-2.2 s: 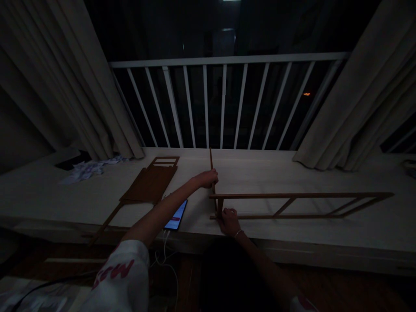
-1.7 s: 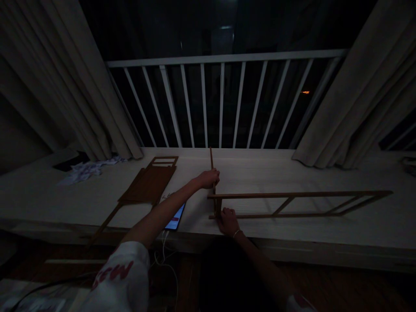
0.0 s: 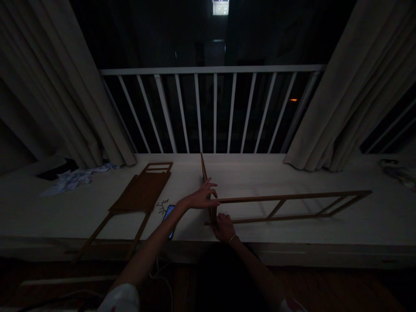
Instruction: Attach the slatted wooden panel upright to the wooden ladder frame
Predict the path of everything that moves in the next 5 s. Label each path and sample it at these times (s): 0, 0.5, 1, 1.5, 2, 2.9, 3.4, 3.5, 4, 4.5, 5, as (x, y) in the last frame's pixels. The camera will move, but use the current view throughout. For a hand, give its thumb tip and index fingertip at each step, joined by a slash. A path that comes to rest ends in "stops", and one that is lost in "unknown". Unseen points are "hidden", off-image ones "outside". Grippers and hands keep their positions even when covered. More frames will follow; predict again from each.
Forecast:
left hand: (218, 205)/(216, 200) (218, 205)/(213, 201) (220, 199)/(217, 201) (219, 198)/(217, 201) (219, 199)/(215, 201) (219, 204)/(213, 202) (216, 196)/(211, 201) (217, 198)/(211, 202) (213, 197)/(211, 202) (216, 197)/(213, 201) (219, 199)/(213, 202)

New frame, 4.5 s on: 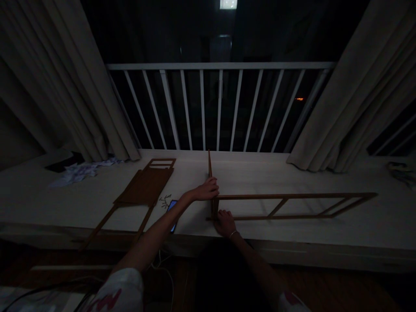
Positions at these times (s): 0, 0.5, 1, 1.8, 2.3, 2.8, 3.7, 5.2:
left hand: (219, 193)/(216, 196) (222, 194)/(216, 197) (222, 194)/(217, 197) (222, 195)/(222, 195) (223, 194)/(226, 180) (222, 194)/(220, 174) (219, 188)/(221, 175) (165, 203)/(164, 205)
right hand: (215, 221)/(217, 217) (215, 222)/(217, 217) (216, 222)/(218, 218) (224, 225)/(224, 220) (222, 191)/(215, 188) (223, 199)/(216, 187) (218, 198)/(213, 190) (215, 197)/(210, 190)

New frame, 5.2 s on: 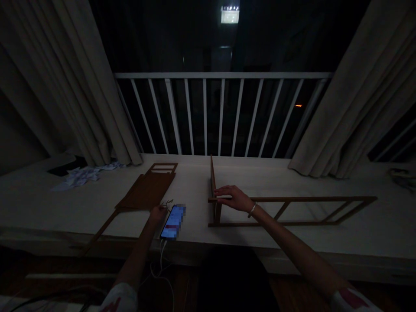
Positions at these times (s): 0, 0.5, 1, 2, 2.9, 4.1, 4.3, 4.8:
slatted wooden panel: (213, 185) (211, 183) (211, 184) (214, 184) (215, 184) (220, 190) stops
wooden ladder frame: (286, 211) (280, 209) (281, 209) (286, 210) (287, 211) (299, 218) (300, 219) (294, 215)

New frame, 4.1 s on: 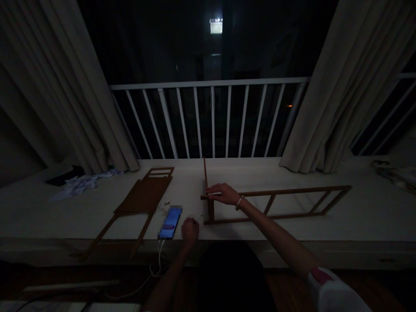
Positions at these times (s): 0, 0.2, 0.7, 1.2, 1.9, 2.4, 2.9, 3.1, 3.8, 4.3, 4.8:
slatted wooden panel: (207, 186) (208, 187) (209, 186) (209, 184) (209, 186) (210, 187) (208, 187) (206, 186) (201, 187) stops
wooden ladder frame: (274, 205) (274, 205) (274, 205) (275, 205) (275, 206) (275, 207) (276, 207) (280, 216) (275, 219) (267, 212) (267, 210)
left hand: (196, 223)/(196, 224) (196, 224)/(195, 222) (212, 223)/(211, 216) (210, 225)/(211, 220) (209, 225)/(211, 223) (209, 227)/(211, 224) (208, 228)/(209, 226) (207, 229)/(209, 227) (204, 233)/(207, 230) stops
right hand: (211, 199)/(207, 193) (212, 199)/(207, 193) (213, 198)/(208, 192) (213, 200)/(210, 192) (213, 202)/(207, 193) (212, 201)/(208, 194) (215, 193)/(207, 192) (213, 195)/(205, 194) (205, 200)/(202, 201) stops

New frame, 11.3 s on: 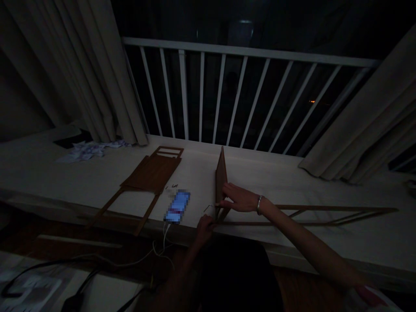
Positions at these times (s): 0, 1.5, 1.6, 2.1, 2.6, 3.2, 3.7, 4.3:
slatted wooden panel: (221, 179) (214, 179) (211, 178) (211, 178) (221, 177) stops
wooden ladder frame: (294, 216) (284, 206) (284, 206) (283, 206) (288, 205) (290, 201) stops
right hand: (222, 206)/(225, 201) (229, 194)/(221, 197) (229, 194)/(222, 197) (227, 194)/(220, 197) (230, 195)/(226, 195) (224, 200)/(226, 195) (223, 200)/(226, 195) (223, 204)/(227, 195)

